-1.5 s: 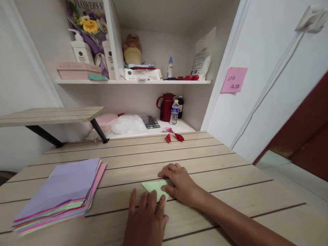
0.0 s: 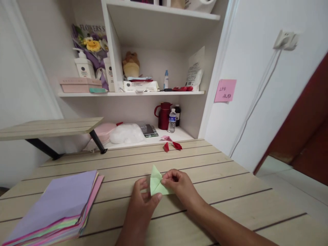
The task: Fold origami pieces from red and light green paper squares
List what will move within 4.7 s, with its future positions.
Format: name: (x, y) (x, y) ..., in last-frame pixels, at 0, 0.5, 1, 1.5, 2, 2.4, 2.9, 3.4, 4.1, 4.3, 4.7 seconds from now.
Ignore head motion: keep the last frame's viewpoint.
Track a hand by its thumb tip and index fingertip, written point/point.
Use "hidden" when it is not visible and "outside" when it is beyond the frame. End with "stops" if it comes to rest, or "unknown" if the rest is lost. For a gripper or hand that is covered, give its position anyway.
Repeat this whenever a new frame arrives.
light green origami paper: (158, 184) (157, 182) (158, 186) (160, 186) (158, 190) (157, 189) (161, 192) (160, 192) (161, 195) (160, 189) (157, 197)
left hand: (155, 191)/(147, 180) (155, 185)/(152, 187) (156, 184)/(154, 191) (154, 185)/(152, 193) (152, 184)/(151, 195) (153, 185)/(148, 199) (155, 188)/(151, 201) (155, 186)/(151, 200) (158, 189)/(156, 201) (162, 193)/(160, 198) (153, 198)/(153, 200)
right hand: (161, 179)/(164, 182) (164, 186)/(163, 187) (164, 183)/(165, 186) (165, 185)/(168, 187) (164, 188)/(168, 190) (173, 179)/(172, 172) (169, 179)/(168, 185) (162, 193)/(162, 187) (162, 194)/(161, 188) (163, 193)/(160, 188) (165, 198)/(161, 191)

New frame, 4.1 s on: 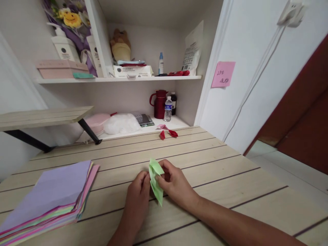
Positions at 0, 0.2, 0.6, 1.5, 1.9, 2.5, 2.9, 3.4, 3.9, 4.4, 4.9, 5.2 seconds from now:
light green origami paper: (156, 180) (155, 174) (153, 182) (160, 191) (160, 193) (159, 196) (158, 197) (161, 197) (160, 197) (159, 197) (159, 198) (162, 198)
left hand: (153, 174)/(151, 185) (156, 178)/(155, 182) (149, 183)/(148, 185) (148, 195)/(151, 192) (144, 198)/(151, 193) (142, 199)/(152, 193) (144, 215)/(151, 193) (149, 210)/(155, 197) (153, 205)/(155, 198) (147, 193)/(152, 197) (146, 196)/(148, 181) (148, 210)/(161, 200)
right hand: (157, 178)/(156, 174) (158, 178)/(155, 173) (160, 182)/(156, 176) (171, 185)/(163, 182) (171, 188)/(158, 186) (169, 195)/(161, 189) (175, 210)/(161, 192) (169, 198)/(162, 191) (166, 203)/(163, 193) (164, 191)/(164, 192) (163, 189)/(161, 182) (166, 187)/(161, 187)

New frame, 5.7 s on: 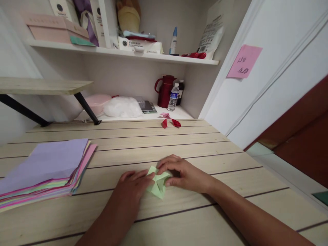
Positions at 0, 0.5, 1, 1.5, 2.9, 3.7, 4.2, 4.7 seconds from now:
light green origami paper: (159, 182) (157, 183) (160, 181) (158, 182) (143, 177) (146, 163) (146, 159) (148, 160)
left hand: (137, 192)/(155, 184) (138, 189)/(155, 179) (144, 190)/(159, 182) (143, 201)/(159, 181) (149, 172)/(148, 173) (142, 159)/(142, 155) (139, 160)/(138, 159) (141, 163)/(137, 158)
right hand: (164, 186)/(157, 176) (159, 173)/(160, 174) (166, 169)/(158, 169) (162, 173)/(163, 170) (152, 167)/(152, 166) (151, 160)/(152, 166) (153, 160)/(152, 158) (158, 160)/(156, 161)

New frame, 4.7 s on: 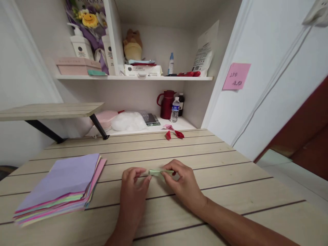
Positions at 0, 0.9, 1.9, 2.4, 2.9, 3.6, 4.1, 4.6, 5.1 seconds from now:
light green origami paper: (155, 173) (162, 192) (164, 191) (165, 191) (166, 193) (160, 186) (162, 185) (164, 186) (161, 181)
left hand: (149, 176)/(145, 171) (156, 207)/(159, 199) unknown
right hand: (165, 173)/(163, 174) (173, 200)/(169, 193) (168, 186)/(170, 189) (169, 183)/(171, 185) (172, 188)/(164, 186) (166, 191)/(165, 188) (168, 186)/(166, 182) (169, 189)/(159, 179) (168, 190)/(161, 190)

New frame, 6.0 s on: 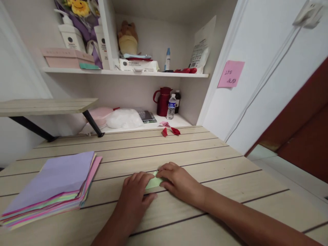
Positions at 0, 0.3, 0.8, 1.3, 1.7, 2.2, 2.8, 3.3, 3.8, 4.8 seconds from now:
light green origami paper: (154, 181) (156, 180) (156, 179) (155, 179) (156, 180) (155, 180) (157, 167) (158, 168) (152, 174) (159, 184)
left hand: (150, 193)/(155, 181) (149, 187)/(154, 185) (149, 184)/(153, 182) (151, 182)/(151, 181) (150, 183)/(151, 189) (149, 183)/(150, 190) (147, 174)/(148, 170) (158, 177)/(156, 174) (149, 178)/(152, 185) (148, 184)/(154, 185)
right hand: (161, 184)/(155, 180) (162, 184)/(155, 180) (161, 180)/(156, 181) (160, 178)/(157, 182) (160, 178)/(157, 181) (159, 180)/(157, 182) (163, 166)/(161, 170) (164, 166)/(160, 168) (159, 176)/(156, 178) (167, 182)/(163, 180)

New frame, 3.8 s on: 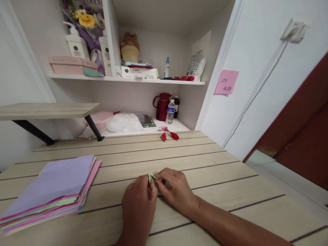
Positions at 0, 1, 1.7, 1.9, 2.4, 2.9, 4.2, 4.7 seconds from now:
light green origami paper: (152, 178) (158, 188) (159, 186) (158, 186) (159, 187) (158, 188) (158, 186) (160, 185)
left hand: (148, 182)/(152, 190) (147, 189)/(153, 189) (148, 188)/(154, 183) (149, 187)/(154, 182) (147, 190)/(155, 178) (146, 191)/(155, 179) (148, 190)/(153, 181) (150, 190)/(154, 181)
right hand: (158, 180)/(155, 182) (166, 186)/(162, 184) (166, 185)/(156, 179) (165, 184)/(155, 176) (169, 186)/(157, 180) (164, 186)/(162, 190) (168, 187)/(162, 180) (163, 182)/(156, 173)

